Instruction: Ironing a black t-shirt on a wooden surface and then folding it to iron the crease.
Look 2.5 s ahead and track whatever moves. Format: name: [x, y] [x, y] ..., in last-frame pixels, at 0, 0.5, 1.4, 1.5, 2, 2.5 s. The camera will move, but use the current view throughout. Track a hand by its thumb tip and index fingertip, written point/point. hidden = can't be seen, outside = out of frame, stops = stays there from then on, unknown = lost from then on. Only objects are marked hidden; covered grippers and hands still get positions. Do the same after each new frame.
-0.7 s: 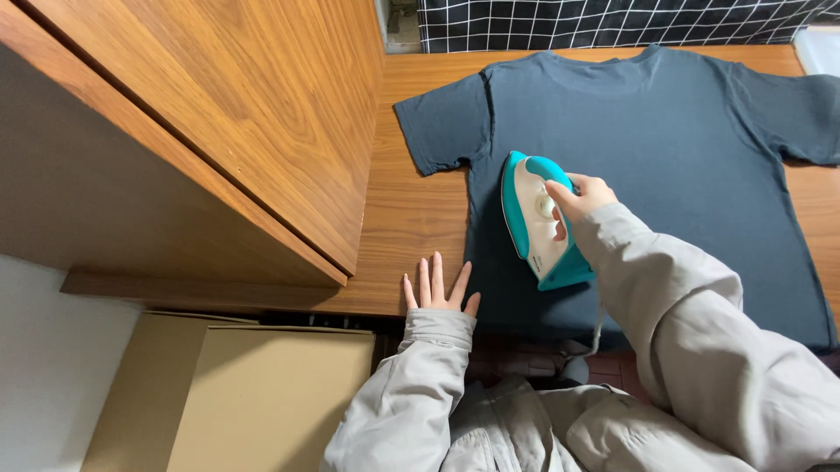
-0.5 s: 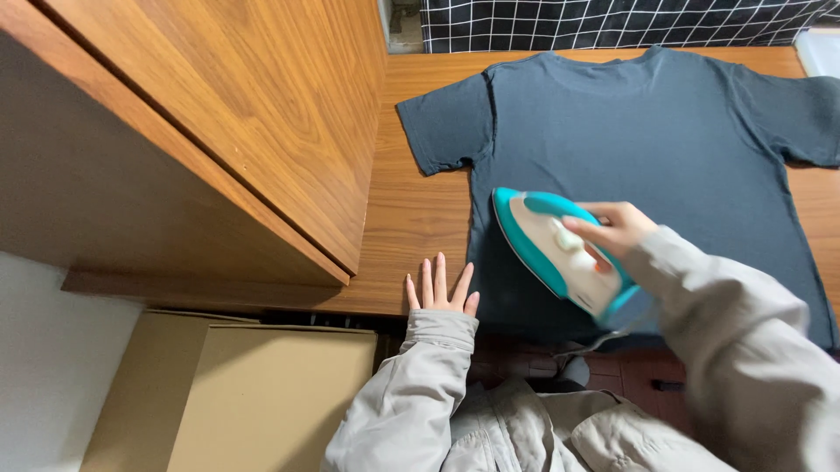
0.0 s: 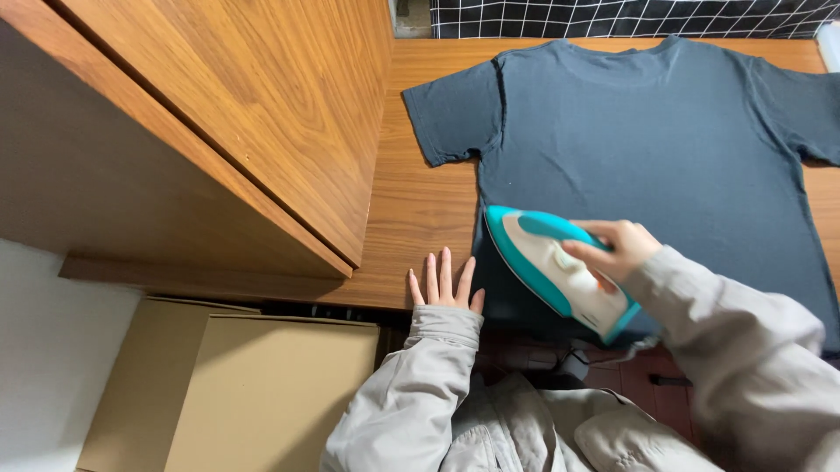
teal and white clothes iron: [559, 270] [576, 305] [566, 305] [558, 295] [534, 240] [547, 280]
right hand: [569, 251]/[558, 226] [590, 298]/[575, 266] [577, 296]/[575, 277] [571, 285]/[568, 270] [536, 213]/[542, 225] [558, 264]/[549, 252]

